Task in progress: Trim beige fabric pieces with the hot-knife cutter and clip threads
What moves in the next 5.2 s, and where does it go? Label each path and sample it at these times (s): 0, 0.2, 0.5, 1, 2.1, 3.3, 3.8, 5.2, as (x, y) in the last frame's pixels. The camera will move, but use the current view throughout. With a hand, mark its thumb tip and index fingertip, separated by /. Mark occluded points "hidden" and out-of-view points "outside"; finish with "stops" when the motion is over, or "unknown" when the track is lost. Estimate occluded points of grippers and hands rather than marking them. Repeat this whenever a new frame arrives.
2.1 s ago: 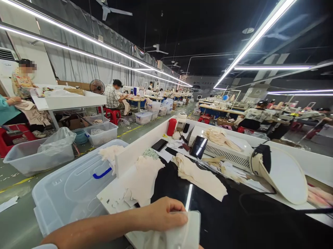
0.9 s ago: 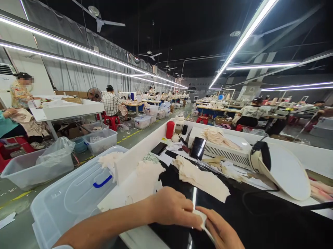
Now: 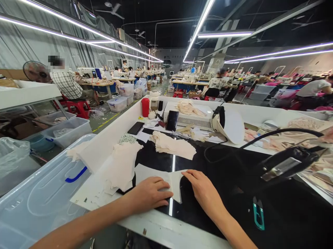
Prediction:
black hot-knife cutter: (284, 168) (284, 168) (284, 168) (284, 168) (248, 177) (220, 177) stops
left hand: (169, 204)/(172, 195) (168, 203)/(172, 195) (168, 202)/(173, 195) (168, 201)/(173, 195) (180, 198)/(177, 201) (178, 197)/(178, 199) (177, 194)/(178, 198) (171, 196)/(178, 197)
right hand: (193, 180)/(181, 175) (187, 188)/(181, 184) (197, 205)/(187, 203) (209, 228)/(204, 231) (223, 181)/(233, 173) (200, 178)/(211, 174) (199, 177)/(210, 172) (199, 176)/(212, 170)

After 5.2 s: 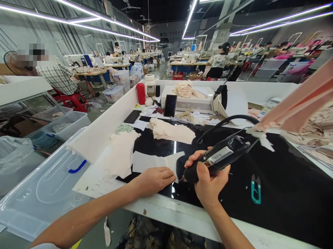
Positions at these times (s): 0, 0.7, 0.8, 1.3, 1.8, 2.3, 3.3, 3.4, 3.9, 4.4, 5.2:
pale beige fabric piece: (158, 163) (157, 163) (158, 163) (157, 162) (157, 163) (159, 163) (151, 171) stops
black hot-knife cutter: (216, 158) (217, 156) (217, 155) (214, 154) (213, 154) (212, 155) (247, 150) (246, 150) (241, 150) (239, 150) (244, 159)
left hand: (170, 180)/(176, 180) (169, 181)/(176, 179) (169, 181)/(176, 179) (170, 180)/(177, 179) (170, 181)/(176, 179) (167, 178)/(175, 177) (186, 186)/(191, 181) (186, 185)/(190, 181) (186, 184)/(187, 181) (185, 184)/(188, 181) (180, 185)/(184, 183)
right hand: (195, 160)/(210, 152) (196, 158)/(208, 153) (197, 156)/(209, 152) (193, 156)/(205, 150) (192, 156)/(204, 152) (191, 158)/(204, 154) (218, 152)/(232, 151) (218, 152)/(232, 150) (216, 152)/(229, 150) (215, 151)/(227, 150) (217, 159)/(232, 155)

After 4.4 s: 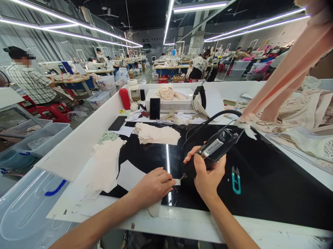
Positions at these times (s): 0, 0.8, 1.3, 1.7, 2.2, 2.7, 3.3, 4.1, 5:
black hot-knife cutter: (213, 148) (217, 157) (220, 161) (219, 160) (207, 155) (213, 156) (209, 161) (217, 163) (220, 167)
left hand: (173, 188)/(176, 184) (168, 189)/(172, 187) (166, 190)/(169, 191) (165, 189)/(169, 191) (167, 190)/(168, 192) (166, 189)/(169, 192) (166, 190)/(169, 191) (165, 190)/(169, 191) (159, 192)/(167, 189)
right hand: (193, 152)/(204, 149) (196, 159)/(208, 154) (198, 161)/(213, 153) (197, 161)/(213, 153) (186, 158)/(199, 150) (194, 158)/(207, 150) (188, 164)/(200, 153) (194, 164)/(208, 155) (195, 167)/(213, 160)

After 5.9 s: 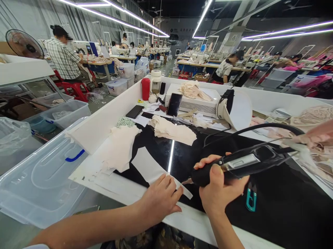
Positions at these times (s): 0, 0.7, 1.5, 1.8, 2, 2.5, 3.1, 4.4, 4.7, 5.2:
pale beige fabric piece: (155, 172) (154, 170) (157, 170) (157, 169) (157, 170) (163, 177) (160, 168) (154, 170) stops
black hot-knife cutter: (237, 164) (222, 160) (224, 161) (218, 157) (216, 156) (211, 150) (234, 170) (225, 168) stops
left hand: (179, 212)/(181, 188) (176, 205)/(180, 188) (173, 203)/(175, 187) (172, 203)/(175, 187) (171, 204)/(174, 188) (156, 179)/(167, 180) (158, 176)/(163, 172) (169, 190)/(173, 187) (168, 189)/(172, 187) (163, 187)/(171, 186)
right hand: (210, 161)/(230, 157) (200, 157)/(213, 153) (200, 159)/(216, 154) (195, 156)/(210, 151) (195, 154)/(210, 150) (192, 149)/(205, 145) (206, 167)/(221, 159) (199, 168)/(214, 158) stops

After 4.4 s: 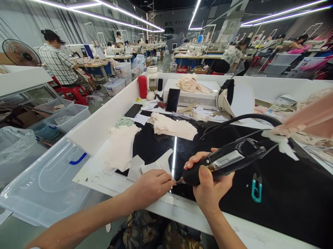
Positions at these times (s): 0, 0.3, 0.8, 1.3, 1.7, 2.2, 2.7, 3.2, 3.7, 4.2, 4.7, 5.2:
pale beige fabric piece: (155, 167) (154, 167) (154, 166) (153, 165) (153, 165) (155, 169) (159, 174) (161, 173) (161, 173) (161, 176) (157, 187) (159, 187)
black hot-knife cutter: (225, 161) (224, 161) (223, 161) (221, 156) (215, 151) (210, 150) (219, 160) (220, 157) (216, 151) (211, 153) stops
left hand: (171, 186)/(175, 184) (170, 185)/(174, 183) (165, 184)/(173, 183) (164, 184)/(173, 182) (167, 186)/(174, 182) (168, 192)/(175, 185) (171, 196)/(172, 187) (167, 189)/(170, 185) (167, 190)/(170, 184) (170, 194)/(170, 180) (161, 176)/(165, 174) (160, 180)/(166, 177)
right hand: (198, 162)/(213, 152) (198, 163)/(213, 152) (196, 163)/(213, 153) (198, 156)/(212, 146) (192, 153)/(207, 145) (188, 151)/(203, 144) (192, 161)/(208, 150) (193, 158)/(208, 148) (189, 151)/(204, 144) (188, 154)/(203, 145) stops

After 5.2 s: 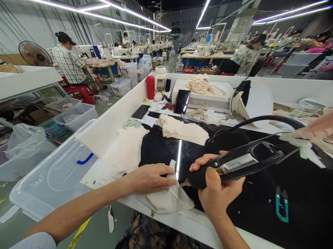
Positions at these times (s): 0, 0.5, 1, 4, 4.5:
pale beige fabric piece: (169, 195) (169, 195) (170, 194) (172, 198) (188, 197)
black hot-knife cutter: (233, 165) (228, 157) (222, 152) (295, 152) (295, 152)
left hand: (170, 187)/(176, 184) (170, 189)/(176, 184) (170, 187)/(176, 182) (195, 194)/(186, 190) (196, 203)/(196, 201)
right hand: (204, 163)/(223, 155) (201, 156)/(219, 149) (197, 152)/(215, 146) unknown

